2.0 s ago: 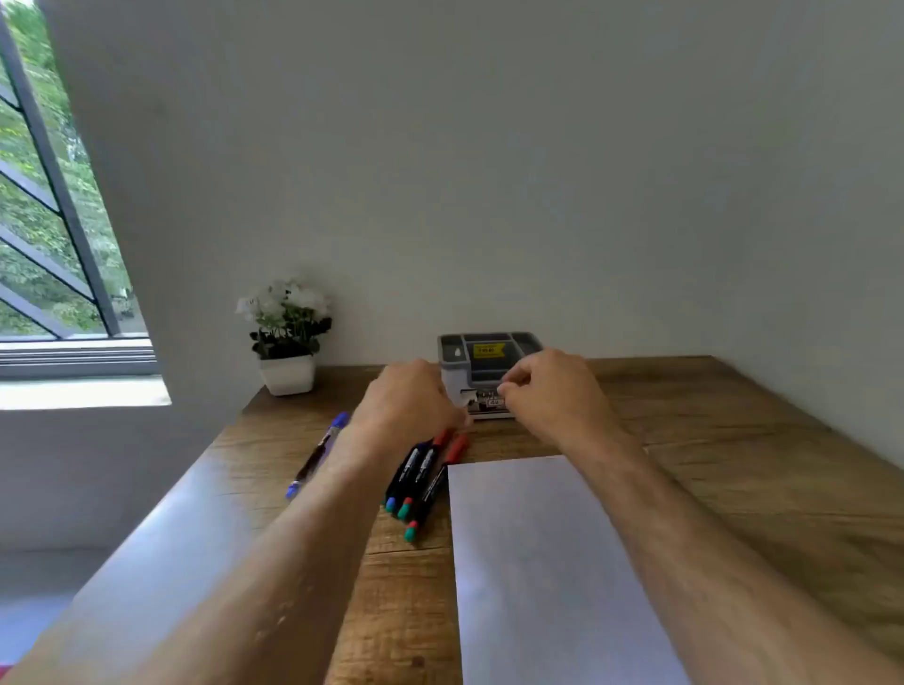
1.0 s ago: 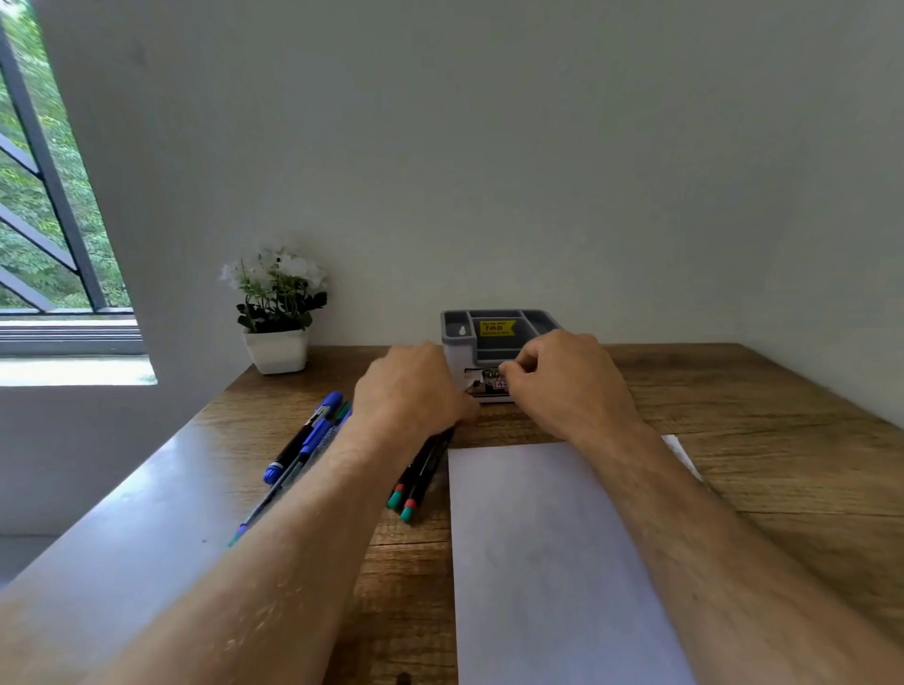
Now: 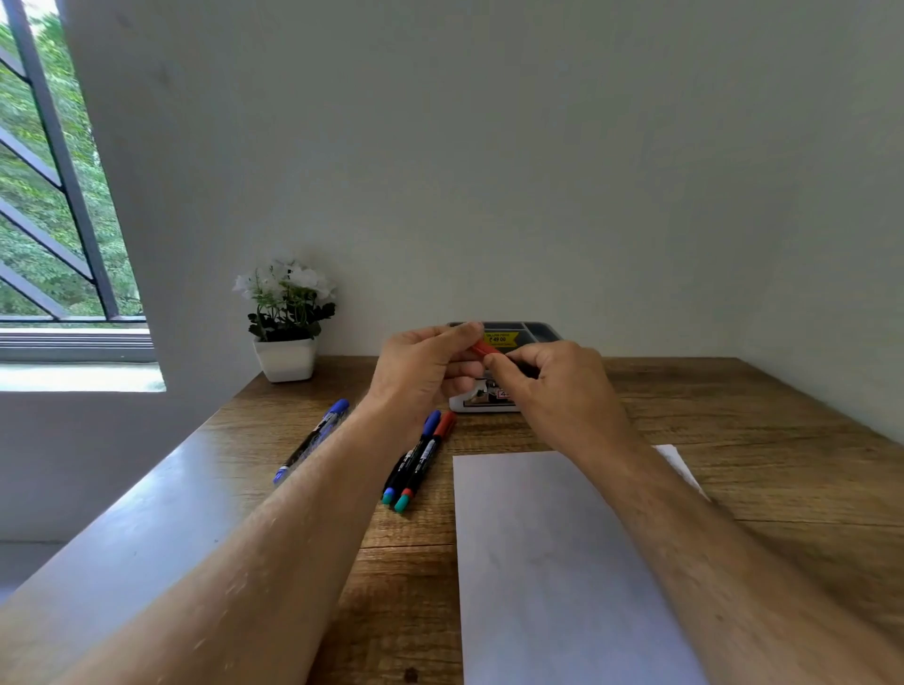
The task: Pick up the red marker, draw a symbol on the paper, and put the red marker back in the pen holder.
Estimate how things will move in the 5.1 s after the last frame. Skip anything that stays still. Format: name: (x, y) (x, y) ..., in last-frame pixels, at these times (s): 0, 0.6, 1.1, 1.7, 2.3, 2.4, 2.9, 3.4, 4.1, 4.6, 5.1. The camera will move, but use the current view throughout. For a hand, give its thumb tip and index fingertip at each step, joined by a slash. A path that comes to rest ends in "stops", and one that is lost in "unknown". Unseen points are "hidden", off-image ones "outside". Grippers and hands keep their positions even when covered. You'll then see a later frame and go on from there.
black marker with red cap: (506, 360) (531, 343) (546, 379) (563, 402) (518, 416) (517, 415) (514, 417) (519, 416) (519, 416) (581, 374) (581, 364)
left hand: (480, 328)/(481, 345) (448, 333)/(458, 326) (506, 470)/(507, 444) (480, 464)/(483, 453) (462, 456)/(466, 434) (460, 450)/(463, 431) (467, 467)/(475, 437) (469, 469)/(477, 437) (469, 470)/(479, 436) (482, 393)/(506, 396) (479, 368)/(505, 377)
right hand: (488, 350)/(486, 361) (528, 329)/(530, 380) (548, 345)/(528, 327) (498, 410)/(495, 417) (461, 444)/(490, 450) (458, 444)/(487, 451) (460, 448)/(483, 455) (463, 446)/(483, 456) (464, 444)/(490, 453) (514, 377)/(531, 387) (524, 352)/(526, 359)

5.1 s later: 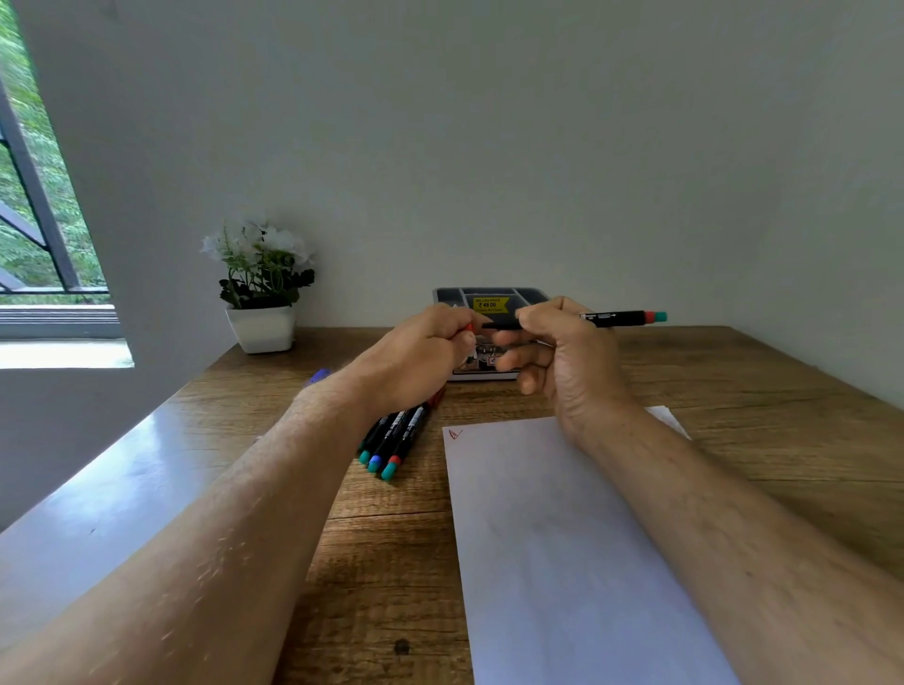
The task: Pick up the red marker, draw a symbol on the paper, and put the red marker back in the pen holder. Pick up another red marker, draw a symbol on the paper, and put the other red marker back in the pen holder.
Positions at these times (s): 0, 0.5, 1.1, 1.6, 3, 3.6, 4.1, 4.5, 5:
black marker with red cap: (579, 321) (557, 316) (521, 308) (463, 315) (457, 236) (454, 272) stops
black marker with red cap: (411, 434) (411, 434) (411, 434) (411, 434) (411, 434) (411, 434) (411, 434) (411, 434) (442, 401)
left hand: (470, 329)/(497, 340) (473, 332)/(507, 307) (478, 313)/(467, 288) (422, 266)/(408, 255) (447, 224)/(431, 173) (449, 274)/(423, 235) (442, 359)/(419, 341) (435, 381)/(414, 361) (437, 372)/(423, 360)
right hand: (517, 311)/(521, 318) (503, 325)/(509, 317) (538, 299)/(530, 305) (468, 345)/(480, 343) (496, 323)/(498, 346) (491, 326)/(498, 356) (487, 331)/(497, 365) stops

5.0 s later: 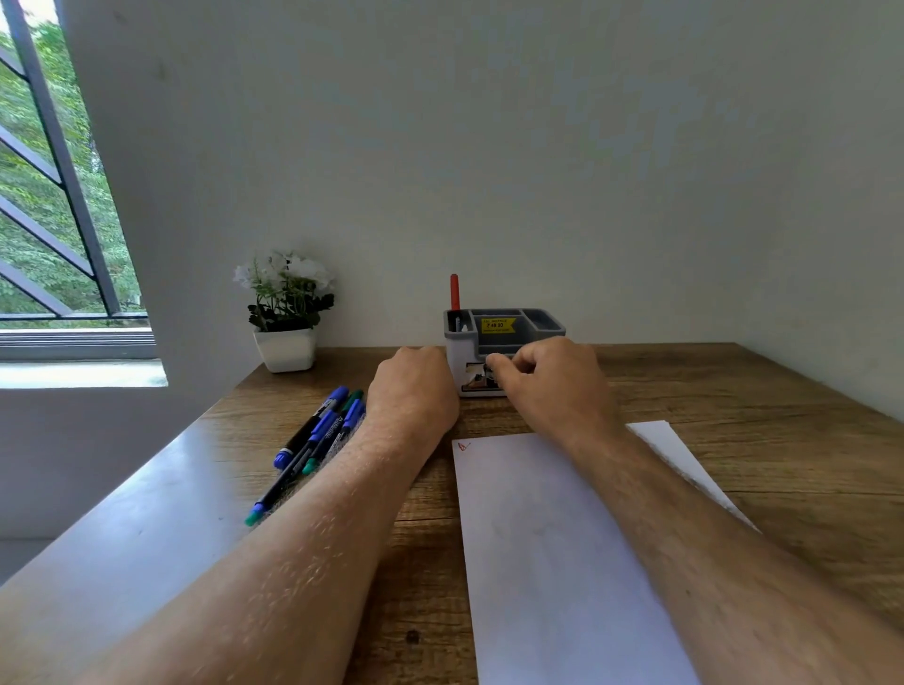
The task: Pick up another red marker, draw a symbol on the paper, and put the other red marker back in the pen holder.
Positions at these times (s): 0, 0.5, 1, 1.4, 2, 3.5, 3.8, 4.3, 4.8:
black marker with red cap: (452, 414) (486, 378) (508, 338) (509, 343) (508, 344) (538, 319) (577, 338) (571, 336) (554, 329)
left hand: (448, 389)/(434, 377) (487, 315)/(477, 342) (476, 302)/(468, 290) (482, 301)/(471, 299) (477, 309)/(478, 311) (441, 319)/(456, 317) (542, 385)/(536, 385) (550, 389)/(541, 405) (513, 390)/(498, 410)
right hand: (491, 352)/(503, 384) (478, 347)/(480, 349) (506, 342)/(491, 323) (497, 331)/(491, 334) (490, 331)/(493, 342) (535, 296)/(519, 344) (593, 293)/(561, 325) (584, 316)/(565, 312) (569, 310)/(544, 310)

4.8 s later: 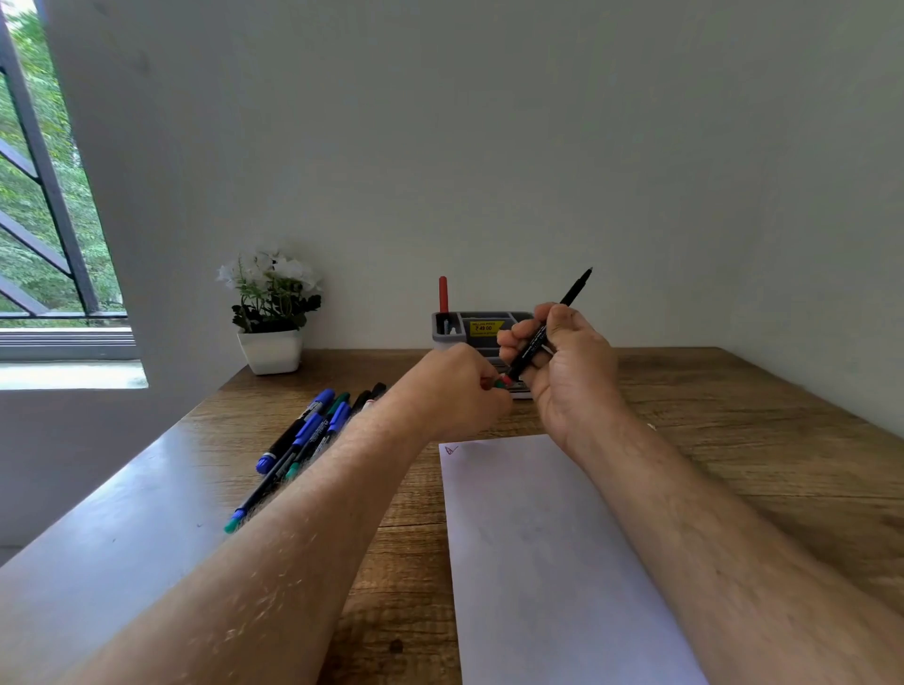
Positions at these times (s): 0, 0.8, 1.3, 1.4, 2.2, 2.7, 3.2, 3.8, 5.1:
black marker with red cap: (542, 332) (529, 350) (540, 355) (537, 352) (547, 340) (538, 341) (537, 350) (529, 349) (514, 394)
left hand: (502, 392)/(486, 412) (491, 378)/(484, 386) (501, 343)/(494, 338) (499, 336)/(494, 333) (489, 346)/(483, 341) (486, 358)/(482, 354) (512, 396)/(504, 384) (517, 351)/(505, 386) (454, 450)/(460, 437)
right hand: (557, 313)/(532, 312) (482, 350)/(484, 355) (494, 335)/(498, 345) (511, 321)/(495, 333) (558, 311)/(532, 329) (538, 315)/(516, 334) (526, 320)/(508, 354) (512, 346)/(510, 323) (468, 420)/(482, 432)

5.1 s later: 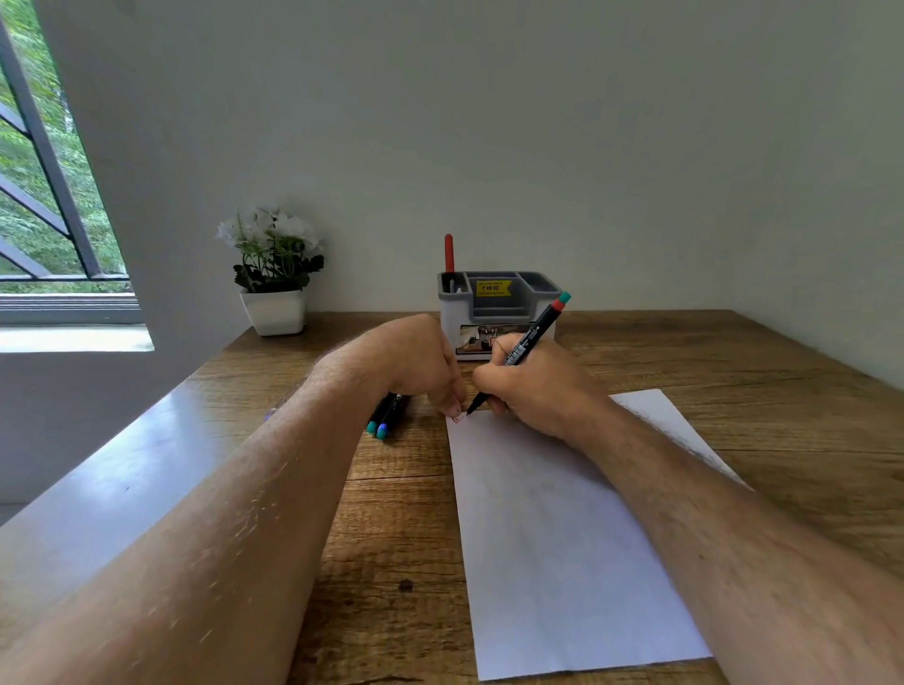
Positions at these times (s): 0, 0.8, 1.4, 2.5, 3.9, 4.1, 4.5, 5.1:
black marker with red cap: (521, 350) (522, 351) (520, 353) (568, 305) (501, 301) (504, 311) (511, 312) (474, 293)
left hand: (460, 408)/(465, 395) (460, 405)/(467, 396) (460, 404)/(466, 396) (447, 300)/(466, 290) (444, 275)/(437, 287) (446, 287)/(433, 294) (455, 287)/(436, 286) (418, 281)/(411, 286)
right hand: (474, 377)/(488, 389) (473, 377)/(491, 387) (472, 382)/(490, 391) (517, 298)/(513, 301) (521, 299)/(513, 297) (528, 312)/(532, 305) (539, 317)/(547, 314) (559, 297)/(530, 290)

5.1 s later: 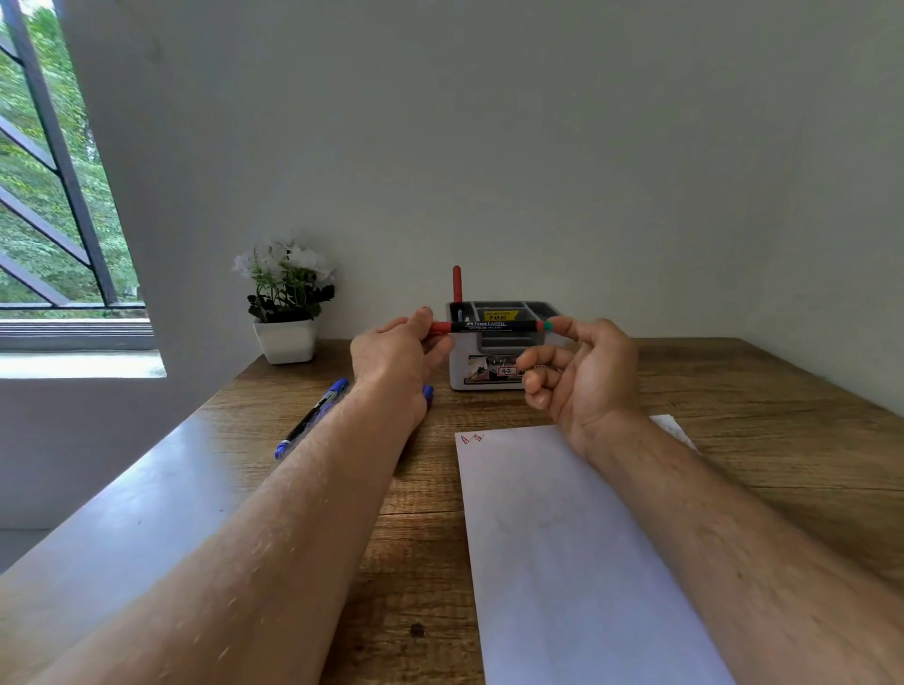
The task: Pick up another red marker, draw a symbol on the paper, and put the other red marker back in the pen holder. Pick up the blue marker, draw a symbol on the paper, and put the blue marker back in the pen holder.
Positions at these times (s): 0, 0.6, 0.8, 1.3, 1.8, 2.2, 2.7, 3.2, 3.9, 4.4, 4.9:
black marker with red cap: (483, 326) (472, 335) (468, 323) (446, 242) (476, 291) stops
black marker with blue cap: (425, 400) (425, 400) (425, 400) (425, 400) (425, 400) (425, 400) hidden hidden (504, 332) (518, 332) (521, 339)
left hand: (428, 313)/(421, 317) (418, 325)/(419, 328) (424, 309)/(392, 309) (424, 221)/(393, 188) (476, 295)/(462, 250) (461, 285)/(445, 265) (427, 384)/(411, 371) (446, 379)/(431, 372) (481, 293)/(496, 282) (494, 299)/(490, 298) (480, 301)/(471, 299)
right hand: (567, 329)/(538, 323) (528, 339)/(516, 335) (523, 334)/(511, 332) (538, 320)/(523, 338) (520, 306)/(504, 340) (529, 298)/(507, 344) (519, 309)/(506, 362) (492, 329)/(501, 377) (490, 334)/(488, 316) (503, 322)/(495, 326) (503, 334)/(502, 355)

